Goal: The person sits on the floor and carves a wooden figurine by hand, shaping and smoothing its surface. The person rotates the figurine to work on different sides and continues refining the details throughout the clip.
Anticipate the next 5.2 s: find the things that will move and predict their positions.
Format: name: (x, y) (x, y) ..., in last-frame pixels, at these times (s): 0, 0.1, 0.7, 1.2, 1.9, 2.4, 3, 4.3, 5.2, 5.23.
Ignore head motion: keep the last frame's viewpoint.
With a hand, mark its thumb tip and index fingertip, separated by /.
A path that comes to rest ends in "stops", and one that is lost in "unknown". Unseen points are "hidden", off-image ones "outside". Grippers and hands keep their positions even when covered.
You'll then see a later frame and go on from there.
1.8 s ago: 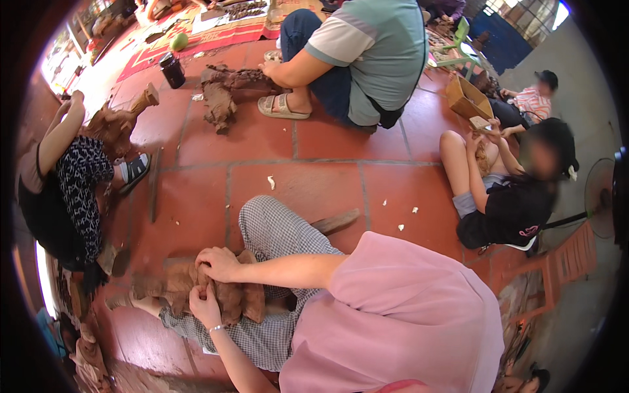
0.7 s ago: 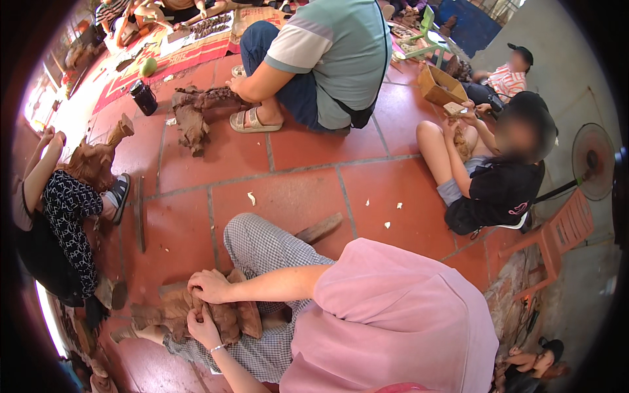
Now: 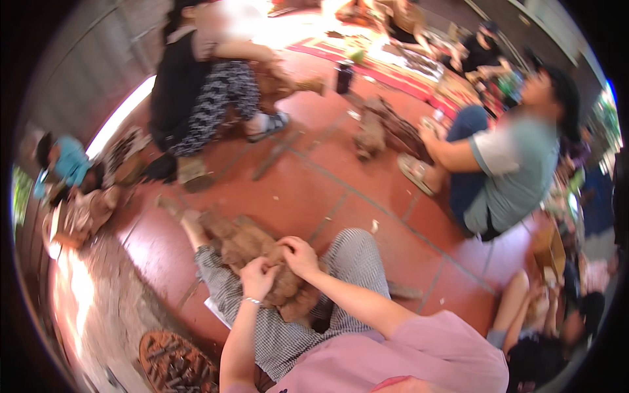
carved wooden figurine: (258, 263) (251, 260) (253, 262) (254, 261) (254, 261) (255, 261) (269, 258) (269, 260) (260, 259) (259, 259)
small brown sandpaper strip: (274, 258) (269, 258) (263, 263) (264, 257) (261, 258) (258, 261) hidden (262, 285) hidden hidden
left hand: (276, 269)/(269, 269) (271, 267)/(264, 269) (263, 273)/(257, 272) (265, 264)/(258, 266) (263, 262)/(254, 265) (257, 270)/(251, 272) (256, 291)/(257, 280) (256, 289)/(256, 289) (230, 243)/(223, 235) (230, 244)/(223, 235)
right hand: (286, 249)/(282, 244) (277, 250)/(273, 245) (276, 250)/(272, 246) (274, 249)/(271, 247) (272, 248)/(270, 246) (271, 250)/(269, 247) (265, 308)/(256, 298) (263, 294)/(262, 288) (259, 280)/(261, 280) (259, 279)/(262, 280)

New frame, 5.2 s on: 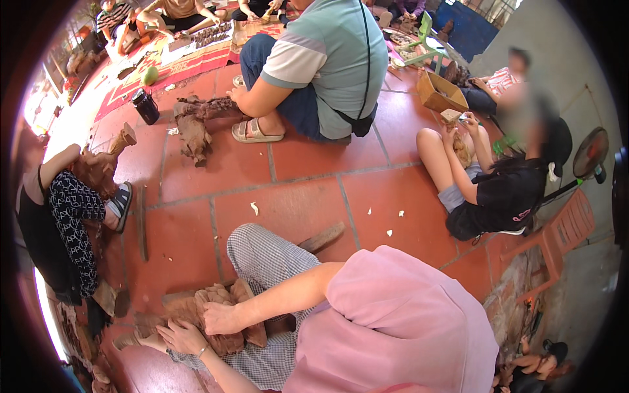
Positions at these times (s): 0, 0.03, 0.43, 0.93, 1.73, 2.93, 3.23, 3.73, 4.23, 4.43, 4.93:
left hand: (176, 322)/(166, 321) (176, 322)/(167, 321) (169, 330)/(159, 328) (171, 327)/(159, 326) (172, 324)/(157, 328) (172, 326)/(153, 332) (171, 327)/(152, 332) (173, 327)/(155, 333) (175, 323)/(157, 330) stops
right hand: (216, 330)/(218, 329) (216, 330)/(218, 328) (215, 330)/(216, 328) (224, 328)/(224, 327) (215, 327)/(215, 325) (215, 328)/(211, 331) (213, 326)/(209, 332) (217, 329)/(212, 331) (219, 322)/(219, 326) (213, 301)/(212, 305) (209, 293)/(208, 296)

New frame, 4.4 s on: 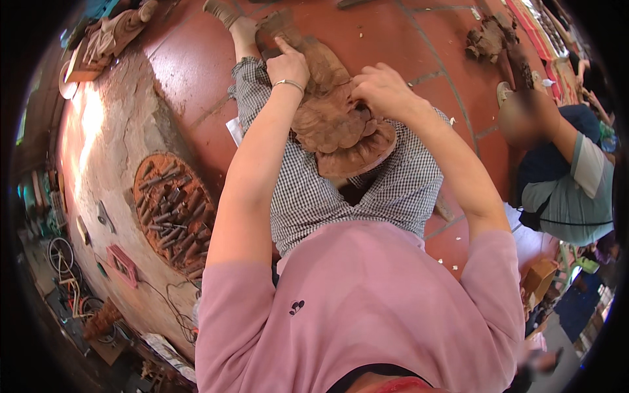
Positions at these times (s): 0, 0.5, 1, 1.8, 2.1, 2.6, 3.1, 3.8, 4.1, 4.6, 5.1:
small brown sandpaper strip: hidden hidden (333, 109) (334, 112) (344, 105) (333, 113) (339, 110) (346, 99) (302, 106) (336, 98) (336, 91)
left hand: (295, 61)/(274, 39) (297, 59)/(276, 38) (299, 59)/(278, 38) (300, 60)/(281, 40) (300, 60)/(282, 41) (299, 60)/(279, 39) (299, 59)/(279, 37) (348, 95)/(341, 88) (310, 103)/(309, 104) (331, 103)/(328, 102) (327, 99)/(325, 96)
right hand: (360, 102)/(352, 102) (369, 95)/(363, 94) (342, 107)/(337, 105) (344, 108)/(340, 107) (351, 104)/(347, 102) (345, 108)/(337, 108) (348, 105)/(342, 103) (351, 103)/(351, 89) (368, 80)/(366, 73) (354, 77)/(354, 76) (351, 79)/(350, 79)

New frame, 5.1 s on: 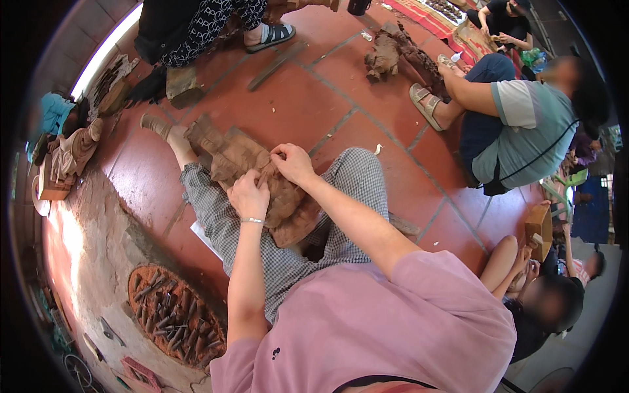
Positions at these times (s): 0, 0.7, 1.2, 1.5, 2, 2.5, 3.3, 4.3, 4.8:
left hand: (261, 182)/(259, 180) (261, 175)/(258, 173) (262, 175)/(258, 176) (261, 173)/(259, 172) (263, 176)/(259, 177) (262, 185)/(258, 185) (264, 177)/(261, 175) (266, 170)/(264, 170) (264, 178)/(263, 178)

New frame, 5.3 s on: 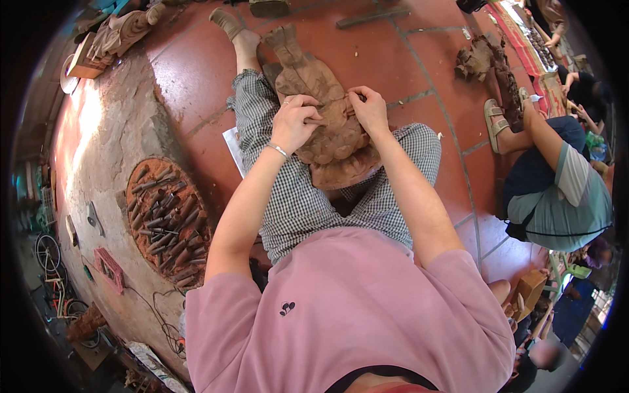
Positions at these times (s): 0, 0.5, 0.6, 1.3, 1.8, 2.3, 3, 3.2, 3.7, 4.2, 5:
small brown sandpaper strip: (318, 121) (331, 113) (323, 118) (333, 110) (332, 103) (331, 104) (330, 103) (322, 114) (320, 114) (320, 113) (332, 104)
left hand: (317, 121)/(314, 119) (326, 116)/(324, 112) (321, 119)/(320, 114) (327, 111)/(325, 110) (323, 108)/(321, 106) (320, 105)/(322, 102) (321, 104)/(322, 102) (319, 114)/(320, 111) (319, 112)/(315, 108) (316, 112)/(316, 110) (322, 105)/(322, 102)

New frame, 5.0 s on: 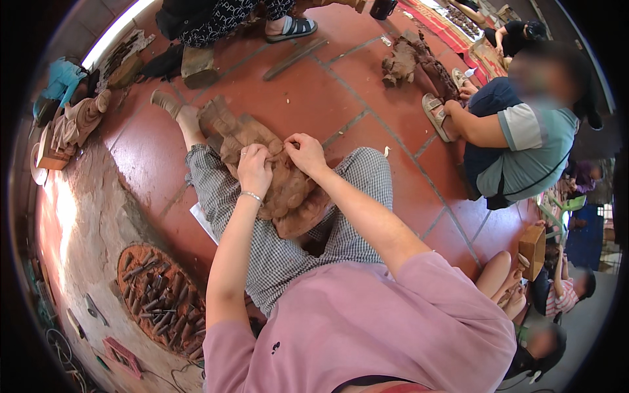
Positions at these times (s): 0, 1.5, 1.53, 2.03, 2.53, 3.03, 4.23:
small brown sandpaper strip: (276, 157) (275, 162) (273, 163) (269, 165) (257, 192) (271, 169) hidden
left hand: (267, 161)/(266, 159) (265, 165)/(266, 163) (264, 167)/(265, 165) (260, 169)/(259, 169) (266, 195)/(259, 179) (238, 165)/(225, 163) (236, 168)/(228, 167)
right hand: (288, 144)/(288, 144) (289, 144)/(290, 143) (289, 144)/(290, 143) (290, 141)/(291, 140) (280, 202)/(265, 194) (280, 167)/(275, 163) (275, 174)/(270, 172)

